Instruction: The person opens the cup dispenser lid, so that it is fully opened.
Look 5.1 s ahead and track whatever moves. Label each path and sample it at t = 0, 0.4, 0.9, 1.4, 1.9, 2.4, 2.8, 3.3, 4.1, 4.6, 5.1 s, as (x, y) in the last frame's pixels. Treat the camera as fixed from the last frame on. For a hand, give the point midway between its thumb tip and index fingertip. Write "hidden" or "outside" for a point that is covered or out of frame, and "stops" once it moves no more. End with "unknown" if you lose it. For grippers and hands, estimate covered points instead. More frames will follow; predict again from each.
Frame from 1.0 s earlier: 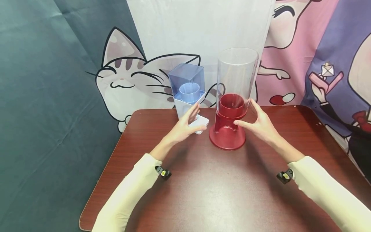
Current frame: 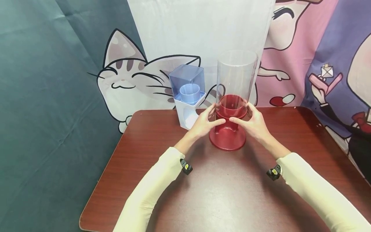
red cup dispenser base: (229, 122) (228, 123) (224, 129) (216, 138) (211, 145) stops
clear cylindrical dispenser lid: (235, 83) (235, 83) (230, 85) (223, 94) (212, 102) (210, 105) stops
left hand: (220, 111) (220, 112) (216, 116) (207, 126) (200, 133) (199, 136) (198, 137) (198, 138) (192, 127) stops
right hand: (235, 109) (236, 110) (232, 114) (224, 125) (217, 131) (216, 133) (217, 133) (218, 133) (219, 132) (220, 137) (219, 137)

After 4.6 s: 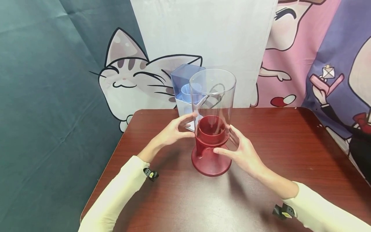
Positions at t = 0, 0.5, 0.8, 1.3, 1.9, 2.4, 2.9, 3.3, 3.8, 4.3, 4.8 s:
left hand: (196, 125) (196, 126) (197, 128) (199, 133) (202, 136) (203, 138) (204, 136) (204, 137) (202, 135) (204, 129) (206, 131)
right hand: (222, 137) (220, 137) (218, 135) (215, 134) (214, 136) (213, 136) (213, 134) (215, 133) (216, 131) (218, 120) (215, 109)

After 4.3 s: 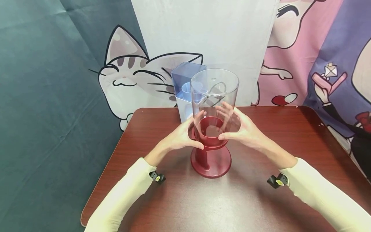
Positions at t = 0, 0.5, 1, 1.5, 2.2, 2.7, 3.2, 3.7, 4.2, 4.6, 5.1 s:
left hand: (204, 128) (207, 130) (209, 135) stops
right hand: (219, 119) (216, 108) (215, 92) (214, 83) stops

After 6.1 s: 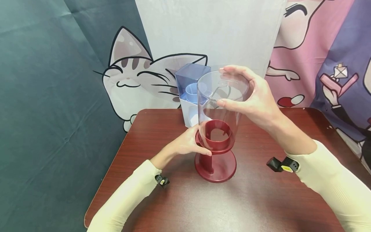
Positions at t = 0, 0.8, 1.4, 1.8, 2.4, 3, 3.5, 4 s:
red cup dispenser base: (216, 151) (216, 150) (214, 150) (205, 151) (184, 150) (163, 151) (156, 149) (153, 150)
clear cylindrical dispenser lid: (220, 108) (223, 105) (225, 96) (225, 90) (207, 90) (183, 93) (173, 115) (168, 123)
left hand: (214, 140) (214, 139) (211, 138) (202, 138) (177, 138) (153, 139) (145, 139) (143, 140)
right hand: (220, 85) (224, 80) (228, 69) (229, 60) (206, 60) (177, 66) (164, 92) (160, 105)

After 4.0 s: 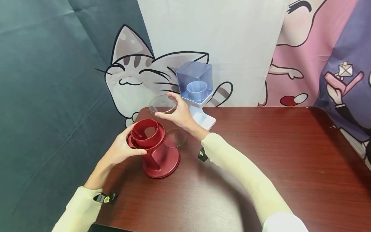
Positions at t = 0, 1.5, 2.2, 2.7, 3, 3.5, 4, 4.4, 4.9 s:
red cup dispenser base: (154, 148) (151, 144) (151, 141) stops
clear cylindrical dispenser lid: (169, 121) (167, 116) (167, 114) stops
left hand: (143, 138) (141, 135) (140, 132) (133, 125) (126, 109) (143, 78) (168, 70) (179, 76) (183, 80)
right hand: (161, 103) (162, 99) (168, 98) (175, 98) (194, 94) (208, 92) (202, 93) stops

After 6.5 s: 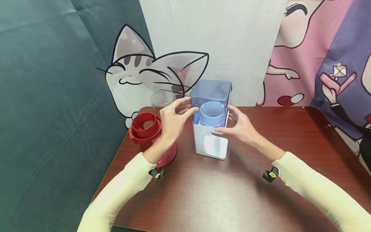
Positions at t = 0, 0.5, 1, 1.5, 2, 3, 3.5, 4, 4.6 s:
white cup dispenser with blue square lid: (211, 120) (211, 121) (212, 121) (212, 122) (211, 124) (213, 124) (213, 124) (216, 124) (218, 125)
left hand: (195, 103) (195, 109) (196, 122) (202, 128) (195, 125) (201, 128) (202, 127) (204, 125) (207, 126)
right hand: (220, 118) (222, 121) (225, 121) (227, 120) (230, 125) (223, 124) (220, 125) (225, 125) (230, 127)

